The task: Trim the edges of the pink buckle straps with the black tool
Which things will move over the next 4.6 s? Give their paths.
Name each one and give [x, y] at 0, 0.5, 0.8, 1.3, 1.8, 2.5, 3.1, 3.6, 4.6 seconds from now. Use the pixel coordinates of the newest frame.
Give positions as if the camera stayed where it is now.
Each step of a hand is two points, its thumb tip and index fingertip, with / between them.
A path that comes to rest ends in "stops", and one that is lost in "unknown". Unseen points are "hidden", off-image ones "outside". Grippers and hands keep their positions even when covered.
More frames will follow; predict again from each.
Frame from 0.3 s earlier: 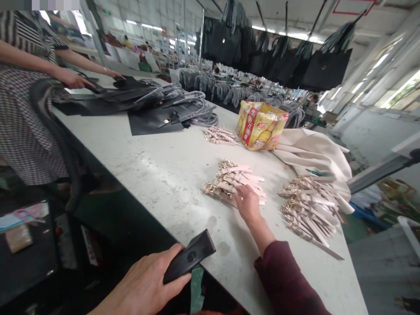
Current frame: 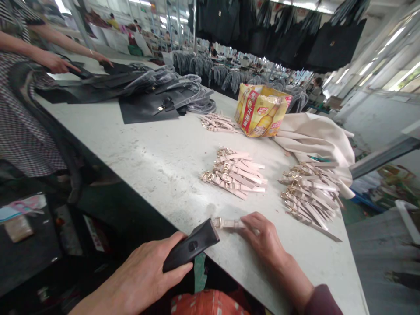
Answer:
black electric trimmer: [193, 245] [217, 245] [203, 233] [203, 237] [203, 232] [212, 228] [237, 231] [227, 228] [240, 227]
pink buckle strap: [238, 225] [242, 245] [242, 243] [233, 236] [229, 235] [240, 237] [251, 241] [244, 238] [250, 235]
left hand: [187, 260]/[188, 255] [213, 261]/[207, 260] [203, 246]/[194, 247] [201, 252]/[192, 252] [201, 247]/[194, 243] [210, 242]/[200, 244] [235, 240]/[226, 241] [226, 239]/[218, 238] [238, 235]/[229, 234]
right hand: [243, 225]/[239, 223] [242, 247]/[238, 244] [249, 250]/[246, 248] [236, 240]/[230, 242] [232, 238]/[221, 227] [248, 243]/[243, 240] [251, 248]/[244, 220] [249, 247]/[243, 219] [249, 242]/[245, 217]

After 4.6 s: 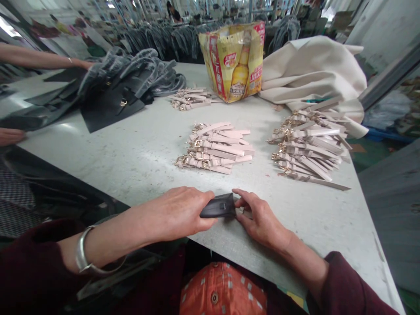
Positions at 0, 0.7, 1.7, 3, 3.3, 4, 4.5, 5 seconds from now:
black electric trimmer: [218, 207] [186, 220] [203, 214] [197, 210] [206, 207] [212, 210] [214, 210] [200, 210]
pink buckle strap: [239, 209] [226, 216] [228, 216] [232, 213] [239, 211] [240, 212] [243, 211] [280, 178]
left hand: [214, 216]/[208, 216] [181, 234]/[178, 236] [198, 227]/[194, 228] [193, 221]/[188, 223] [203, 217]/[198, 218] [206, 220]/[202, 221] [203, 222]/[200, 222] unknown
right hand: [240, 216]/[230, 193] [235, 221]/[230, 229] [234, 213]/[233, 219] [239, 216]/[234, 212] [244, 220]/[234, 203] [244, 215]/[240, 212] [239, 217]/[237, 212] [277, 180]/[276, 177]

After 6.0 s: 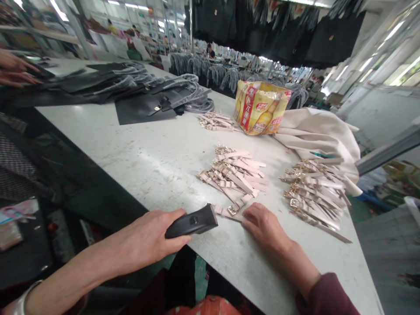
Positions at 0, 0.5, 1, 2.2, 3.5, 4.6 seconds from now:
black electric trimmer: [193, 222] [204, 228] [213, 229] [211, 225] [216, 223] [215, 223]
pink buckle strap: [235, 216] [237, 234] [235, 231] [241, 231] [240, 229] [246, 231]
left hand: [187, 236]/[179, 239] [201, 240]/[193, 243] [204, 241]/[200, 243] [206, 235]/[199, 237] [208, 232]/[204, 234] [213, 235]/[205, 237]
right hand: [246, 221]/[245, 222] [240, 240]/[234, 229] [232, 236]/[230, 233] [239, 231]/[238, 229] [241, 238]/[237, 234] [247, 238]/[243, 236]

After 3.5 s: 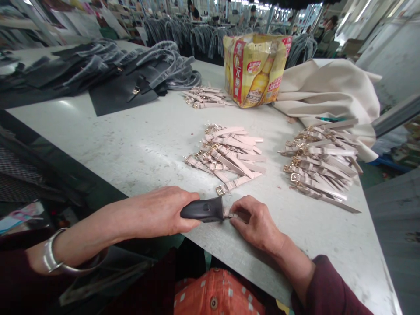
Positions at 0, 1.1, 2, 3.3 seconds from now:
black electric trimmer: [203, 210] [202, 210] [224, 214] [205, 199]
pink buckle strap: [230, 213] [236, 214] [247, 216] [236, 214]
left hand: [194, 220]/[190, 223] [199, 223]/[193, 224] [217, 225]/[210, 222] [201, 211]/[192, 213]
right hand: [236, 220]/[231, 217] [242, 219]/[237, 217] [244, 223]/[237, 197] [247, 224]/[239, 213]

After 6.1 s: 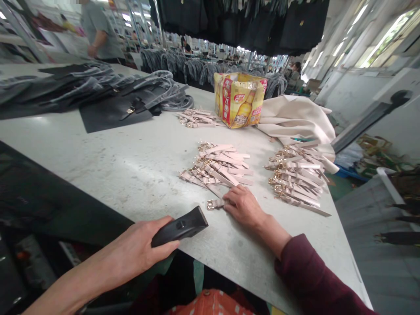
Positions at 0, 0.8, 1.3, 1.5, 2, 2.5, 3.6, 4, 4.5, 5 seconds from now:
black electric trimmer: [181, 227] [201, 226] [208, 220] [199, 218] [208, 212] [221, 234] [223, 220] [198, 221] [202, 210] [206, 221]
pink buckle strap: [226, 202] [229, 227] [234, 229] [233, 229] [231, 230] [239, 231] [244, 226] [235, 227] [233, 226] [236, 229]
left hand: [179, 240]/[173, 243] [195, 236]/[190, 239] [203, 231]/[197, 232] [197, 228]/[189, 234] [204, 223]/[197, 224] [216, 248]/[209, 247] [218, 230]/[210, 230] [195, 231]/[185, 236] [199, 222]/[192, 223] [201, 231]/[196, 234]
right hand: [226, 206]/[223, 204] [235, 229]/[227, 231] [239, 234]/[231, 232] [238, 234]/[232, 233] [237, 234]/[231, 234] [236, 235]/[234, 235] [242, 231]/[239, 222] [243, 233]/[236, 226] stops

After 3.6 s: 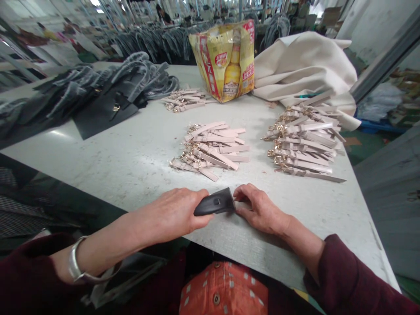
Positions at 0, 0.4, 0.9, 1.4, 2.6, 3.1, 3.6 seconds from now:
black electric trimmer: [215, 203] [188, 208] [192, 196] [196, 206] [196, 200] [209, 200] [190, 210]
pink buckle strap: [240, 206] [230, 207] [229, 207] [232, 209] [230, 214] [234, 214] [230, 208]
left hand: [210, 214]/[203, 214] [185, 218]/[177, 223] [188, 209]/[185, 210] [190, 218]/[188, 220] [192, 214]/[189, 216] [201, 214]/[196, 216] [187, 221]/[181, 225]
right hand: [240, 210]/[235, 202] [242, 212]/[232, 207] [240, 210]/[231, 210] [239, 210]/[233, 208] [238, 218]/[238, 217] [237, 217]/[239, 217] [235, 214]/[231, 210]

